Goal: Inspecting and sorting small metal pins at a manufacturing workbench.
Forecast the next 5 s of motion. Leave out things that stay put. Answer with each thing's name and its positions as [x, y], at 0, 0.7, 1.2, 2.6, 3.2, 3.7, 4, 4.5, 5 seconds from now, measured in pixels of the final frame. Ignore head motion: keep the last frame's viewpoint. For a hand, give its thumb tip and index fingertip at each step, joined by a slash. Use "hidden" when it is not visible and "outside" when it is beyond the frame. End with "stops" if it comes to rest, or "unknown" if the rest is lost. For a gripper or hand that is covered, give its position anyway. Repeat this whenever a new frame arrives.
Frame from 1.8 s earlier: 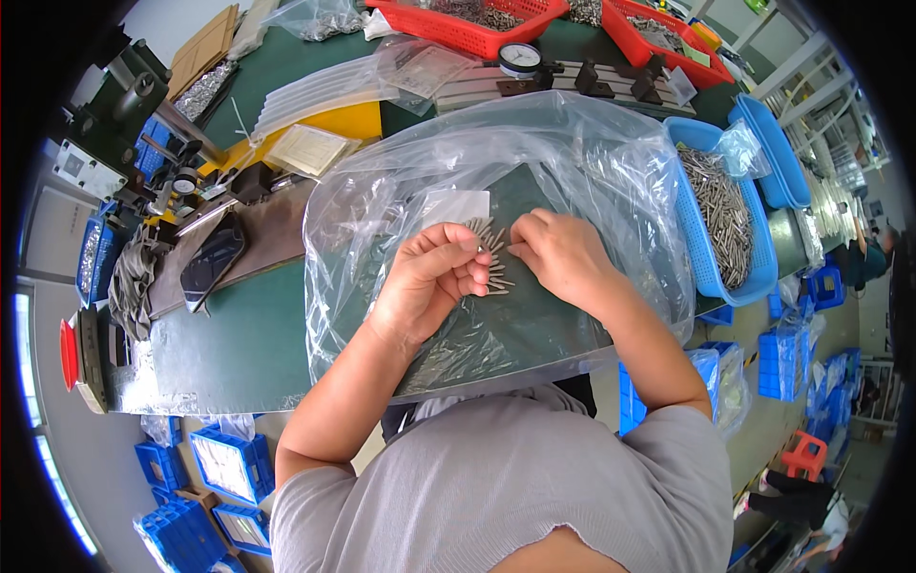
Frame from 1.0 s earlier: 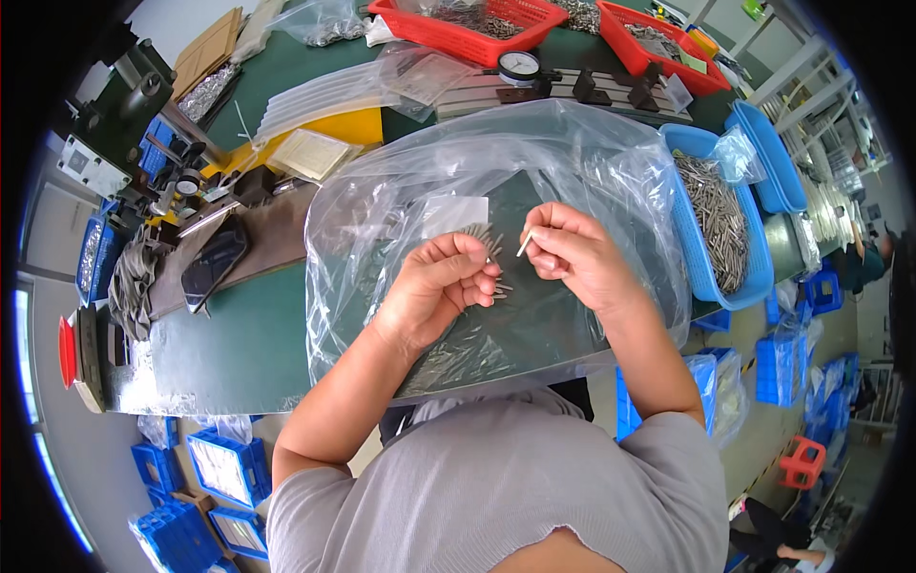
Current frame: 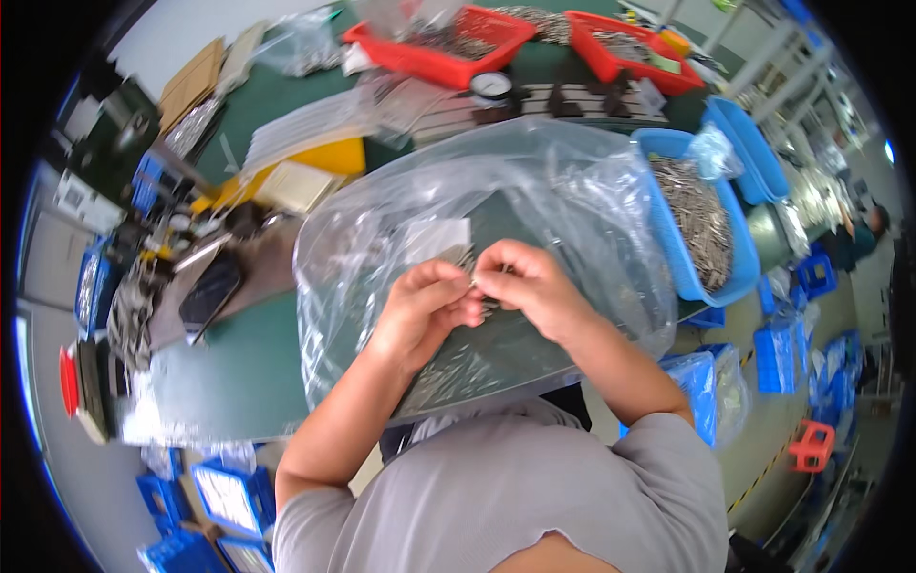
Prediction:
small metal ring gauge: [471, 284] [446, 266] [433, 260] [445, 270] [443, 268] [456, 279] [458, 280] [441, 267] [439, 270]
small metal pin: hidden hidden [476, 266] [510, 235] hidden hidden hidden hidden hidden
small metal pin: hidden hidden hidden hidden [471, 279] [471, 272] [464, 276] [498, 241] hidden
left hand: [458, 278]/[463, 279] [433, 266]/[438, 262] [417, 259]/[422, 258] [433, 267]/[440, 265] [430, 264]/[434, 262] [443, 271]/[450, 273] [446, 274]/[450, 275] [431, 264]/[435, 264] unknown
right hand: [483, 271]/[482, 274] [683, 187]/[686, 176] [494, 265]/[488, 257] [516, 217]/[503, 226] [493, 275]/[490, 264] [487, 264]/[493, 266] [477, 270]/[483, 269] [512, 235]/[504, 239] [487, 273]/[481, 263]

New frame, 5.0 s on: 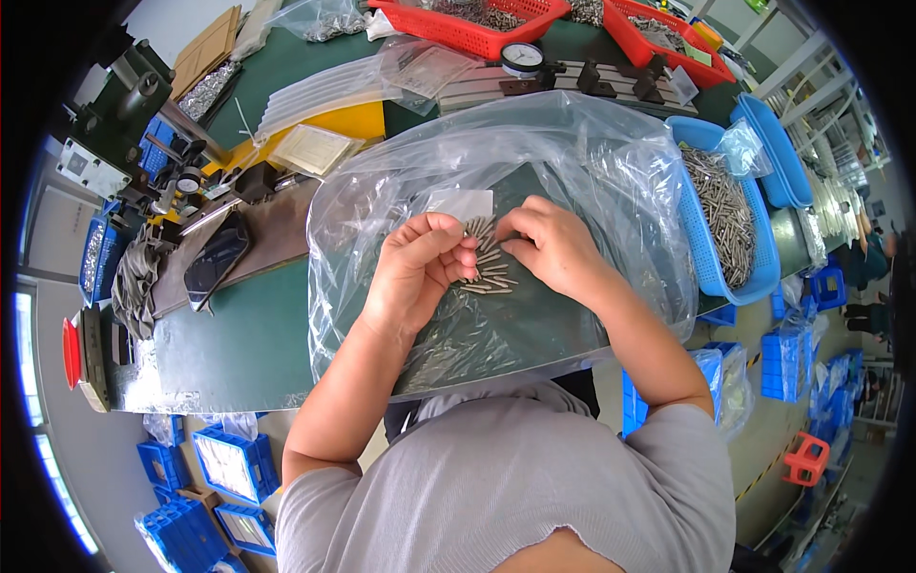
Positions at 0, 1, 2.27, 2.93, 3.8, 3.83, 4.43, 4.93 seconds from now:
small metal ring gauge: [467, 238] [462, 245] [463, 232] [462, 231] [483, 250] [483, 250] [482, 247] [461, 231]
right hand: [514, 246]/[509, 235] [511, 230]/[520, 226] [533, 218]/[524, 225] [522, 248]/[520, 239] [498, 242]/[508, 241] [496, 242]/[506, 242] [490, 242]/[494, 245] [525, 212]/[516, 214]

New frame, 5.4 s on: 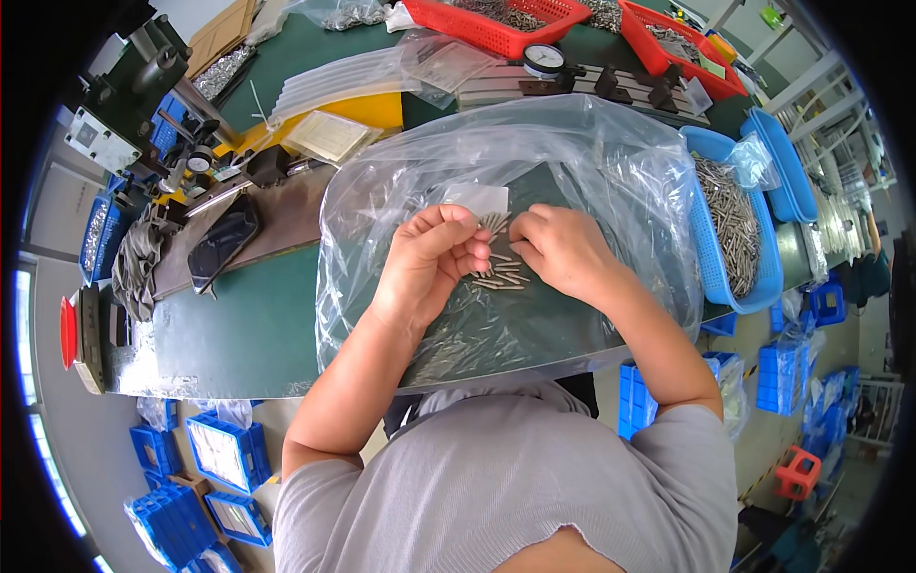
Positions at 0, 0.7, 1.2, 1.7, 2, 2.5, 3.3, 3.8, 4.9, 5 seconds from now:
small metal ring gauge: [478, 226] [493, 240] [480, 243] [483, 226] [475, 219] [480, 228] [491, 241] [489, 238] [477, 229] [478, 234]
small metal pin: hidden [496, 240] [596, 194] hidden hidden hidden hidden hidden hidden hidden
left hand: [465, 220]/[471, 222] [482, 233]/[486, 237] [469, 235]/[473, 236] [470, 222]/[474, 223] [460, 217]/[466, 216] [467, 221]/[471, 222] [479, 233]/[483, 234] [475, 230]/[482, 233] [460, 222]/[469, 225] [466, 226]/[472, 228]
right hand: [520, 246]/[525, 239] [508, 233]/[508, 236] [618, 197]/[618, 193] [721, 182]/[722, 167] [539, 228]/[532, 217] [529, 223]/[532, 215] [511, 229]/[518, 226] [511, 221]/[513, 224] [523, 227]/[526, 219] [526, 221]/[528, 217]

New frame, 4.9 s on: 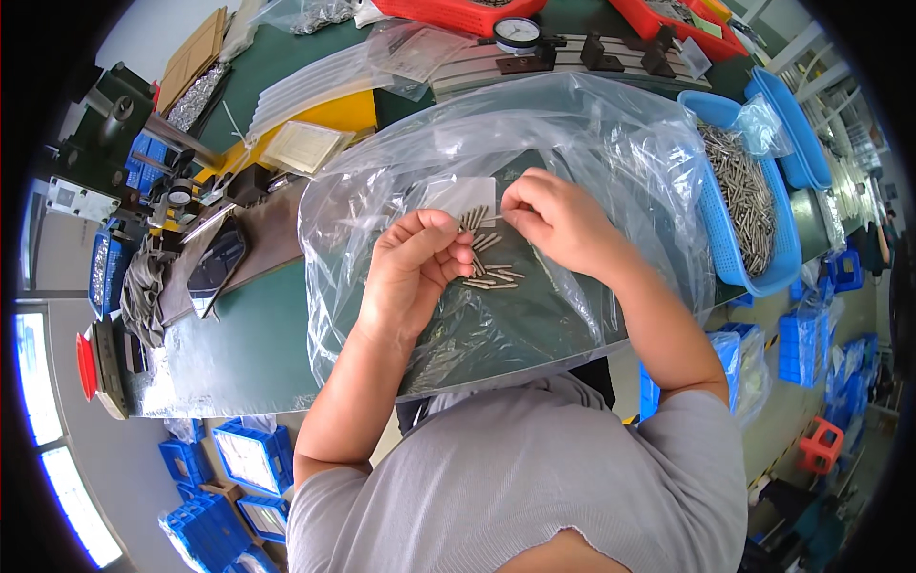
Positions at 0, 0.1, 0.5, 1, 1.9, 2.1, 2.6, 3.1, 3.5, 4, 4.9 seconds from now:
small metal ring gauge: [459, 228] [462, 233] [472, 240] [478, 242] [458, 224] [453, 221] [466, 233] [477, 240] [477, 243] [463, 232] [457, 230]
small metal pin: [492, 218] [492, 216] [486, 233] [481, 239] hidden hidden hidden hidden hidden hidden hidden
left hand: [441, 222]/[451, 225] [448, 227]/[454, 228] [460, 232]/[465, 234] [467, 234]/[474, 238] [441, 222]/[446, 222] [437, 218]/[443, 220] [452, 229]/[457, 225] [465, 234]/[471, 235] [465, 237]/[472, 238] [447, 229]/[455, 226] [442, 226]/[450, 225]
right hand: [513, 218]/[515, 210] [514, 213]/[516, 208] [509, 226]/[516, 223] [491, 238]/[497, 237] [519, 198]/[512, 200] [512, 240]/[508, 231] [511, 222]/[515, 215] [505, 220]/[513, 220] [488, 235]/[493, 237] [539, 172]/[527, 184] [503, 235]/[505, 225]

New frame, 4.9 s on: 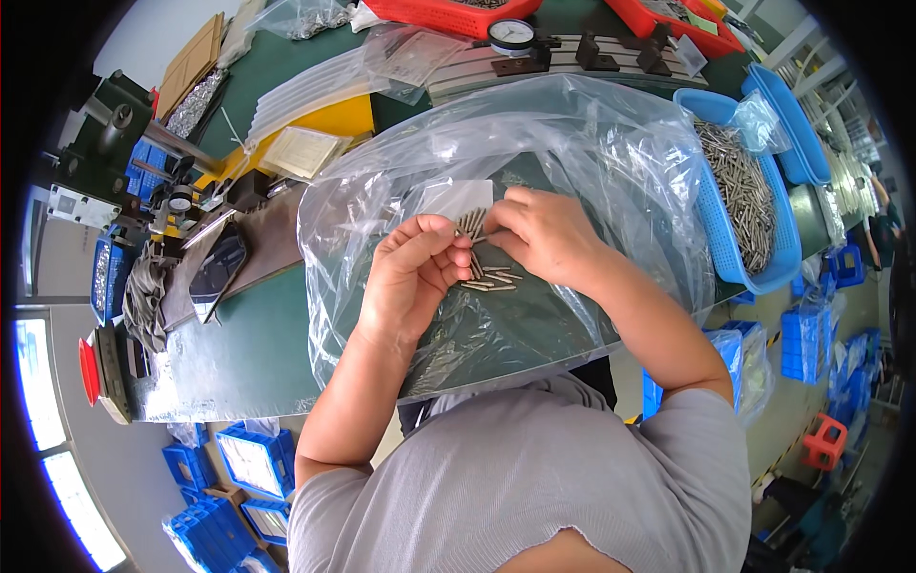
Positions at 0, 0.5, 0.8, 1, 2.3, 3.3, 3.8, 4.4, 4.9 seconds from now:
small metal ring gauge: [457, 232] [472, 241] [476, 244] [474, 242] [454, 230] [475, 245] [465, 239] [459, 236] [471, 240]
small metal pin: hidden hidden hidden hidden [478, 240] [478, 244] [543, 204] hidden hidden
bunch of metal pins: [539, 206] [540, 210] [526, 221] hidden hidden [523, 225] [533, 202] [533, 208] [534, 212]
left hand: [442, 229]/[449, 227] [457, 236]/[465, 237] [462, 238]/[469, 239] [462, 237]/[469, 238] [438, 227]/[445, 225] [464, 242]/[471, 243] [453, 235]/[457, 235] [446, 232]/[450, 232] [458, 236]/[463, 237]
right hand: [503, 237]/[504, 227] [502, 217]/[504, 219] [490, 237]/[497, 235] [482, 236]/[486, 237] [498, 240]/[495, 229] [488, 240]/[498, 242] [535, 166]/[525, 183] [509, 229]/[512, 219] [498, 222]/[504, 227]

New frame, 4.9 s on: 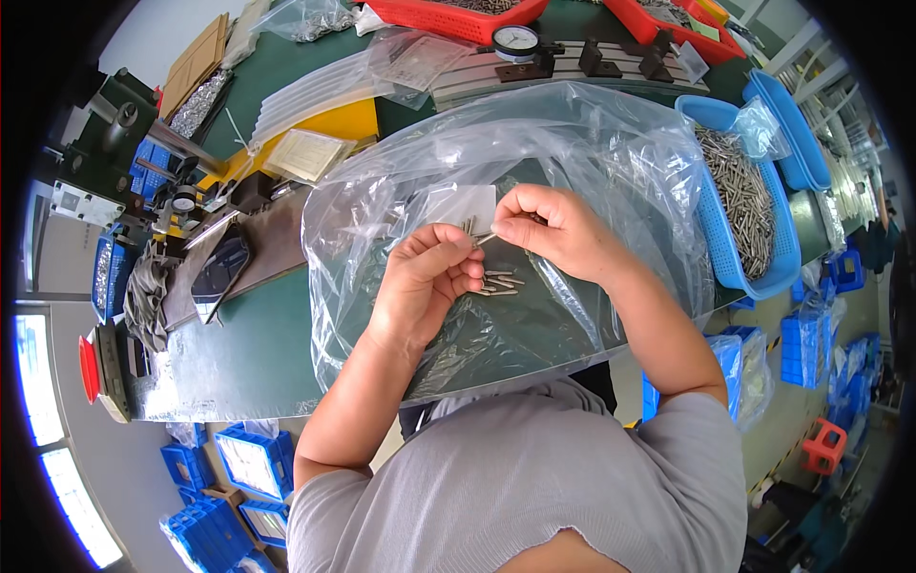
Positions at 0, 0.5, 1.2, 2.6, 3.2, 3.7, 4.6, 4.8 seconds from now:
small metal ring gauge: [474, 245] [474, 247] [455, 235] [466, 250] [446, 226] [429, 218] [448, 230] [444, 227]
small metal pin: hidden hidden [485, 235] [558, 188] hidden hidden hidden hidden
left hand: [460, 241]/[465, 241] [462, 241]/[469, 242] [442, 232]/[446, 232] [451, 242]/[453, 242] [430, 223]/[435, 221] [411, 215]/[413, 216] [432, 229]/[439, 226] [427, 226]/[435, 224]
right hand: [500, 228]/[506, 232] [481, 241]/[486, 243] [511, 239]/[505, 226] [583, 188]/[587, 183] [722, 143]/[721, 131] [494, 251]/[480, 243] [504, 234]/[503, 224] [505, 234]/[505, 225]

